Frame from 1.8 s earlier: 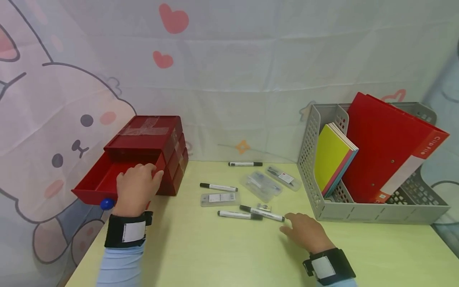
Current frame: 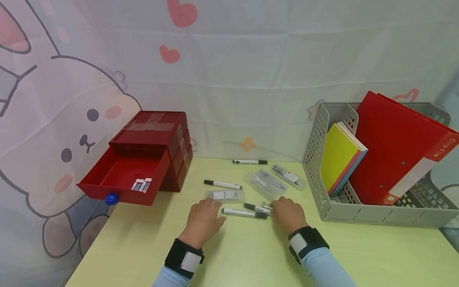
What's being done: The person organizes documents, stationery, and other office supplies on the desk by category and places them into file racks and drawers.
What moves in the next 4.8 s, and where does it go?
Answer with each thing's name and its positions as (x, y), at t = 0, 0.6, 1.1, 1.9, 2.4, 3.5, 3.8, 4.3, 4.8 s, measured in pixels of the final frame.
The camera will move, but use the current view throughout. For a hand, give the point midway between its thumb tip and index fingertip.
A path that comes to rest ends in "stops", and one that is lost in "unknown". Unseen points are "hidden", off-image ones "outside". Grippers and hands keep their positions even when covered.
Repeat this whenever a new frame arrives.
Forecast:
pale yellow eraser: (268, 205) (271, 207) (276, 208) (259, 223) (252, 223) (211, 189) (177, 167) (129, 168) hidden
white marker with black cap: (263, 210) (265, 210) (274, 217) stops
left hand: (229, 207) (231, 209) (231, 209) (249, 211) (257, 219) (220, 189) (187, 168) (144, 166) (141, 175)
right hand: (277, 205) (281, 206) (288, 210) (271, 219) (261, 219) (291, 217) stops

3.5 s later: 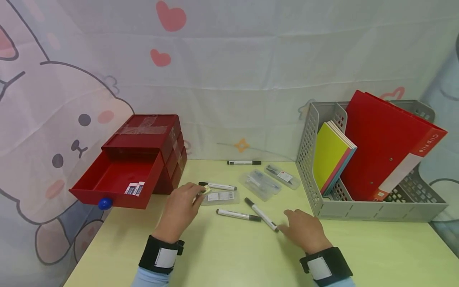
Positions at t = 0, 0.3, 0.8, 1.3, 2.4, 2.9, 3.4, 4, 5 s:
pale yellow eraser: (205, 191) (170, 170) (122, 172) hidden (121, 190) (121, 188) hidden hidden hidden
red drawer with blue knob: (117, 179) (117, 179) (117, 179) (117, 179) (117, 180) (117, 179) (125, 168) (134, 155) (133, 157)
red drawer with blue knob: hidden hidden hidden hidden hidden hidden (152, 184) (152, 184) (135, 184)
left hand: (213, 191) (180, 170) (137, 170) (135, 178) (120, 189) (124, 192) (135, 172) (147, 156) (143, 192)
right hand: (285, 216) (286, 216) (286, 217) (287, 218) (288, 219) (288, 219) (288, 220) (291, 222) (291, 223)

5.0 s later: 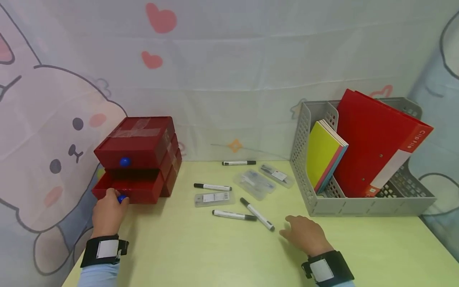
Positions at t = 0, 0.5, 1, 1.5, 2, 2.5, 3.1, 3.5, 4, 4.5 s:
red drawer with blue knob: (128, 187) (123, 199) stops
white marker with black cap: (257, 214) (257, 214) (257, 214) (257, 214) (257, 213) (257, 214) (262, 216) (255, 227) (252, 226) (198, 189)
left hand: (137, 195) (128, 218) (120, 216) (179, 195) (215, 219) (223, 220) (242, 210) (247, 220) (242, 222) (197, 196)
right hand: (286, 221) (285, 221) (282, 222) (277, 222) (271, 221) (277, 219) (281, 221) (273, 226) (275, 220) (280, 223)

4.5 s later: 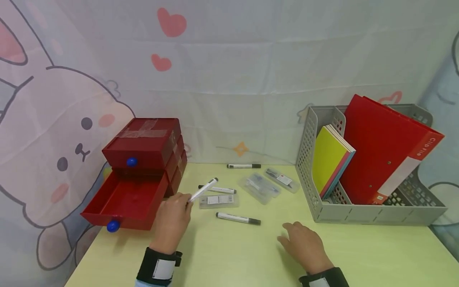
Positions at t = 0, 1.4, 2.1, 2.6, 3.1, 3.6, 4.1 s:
left hand: (201, 197) (163, 197) (179, 190) (202, 199) (219, 222) (223, 224) (230, 224)
right hand: (284, 227) (283, 227) (281, 226) (277, 225) (270, 222) (263, 223) (268, 227)

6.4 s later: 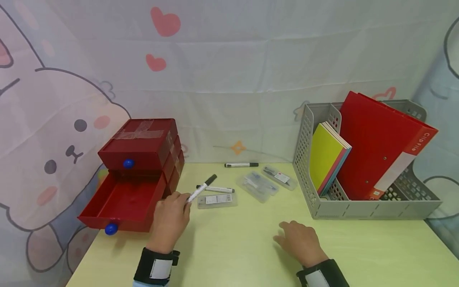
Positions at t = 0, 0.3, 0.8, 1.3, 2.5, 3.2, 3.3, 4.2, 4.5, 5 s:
white marker with black cap: (201, 189) (160, 182) (138, 187) (151, 195) (150, 204) stops
left hand: (200, 197) (166, 191) (146, 203) (158, 199) (198, 187) (216, 186) stops
right hand: (281, 226) (279, 225) (279, 225) (280, 225) (280, 225) (285, 221) (285, 218) (286, 210) stops

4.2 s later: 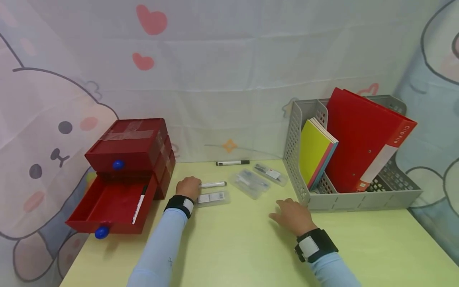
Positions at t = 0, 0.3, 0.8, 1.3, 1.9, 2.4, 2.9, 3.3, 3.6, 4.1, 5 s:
white marker with black cap: (210, 185) (211, 184) (211, 180) (199, 176) (151, 182) (123, 191) (130, 194) (138, 198) stops
left hand: (208, 185) (208, 185) (208, 185) (195, 187) (155, 193) (130, 207) (137, 206) (147, 202) (151, 193) (197, 177) (224, 171)

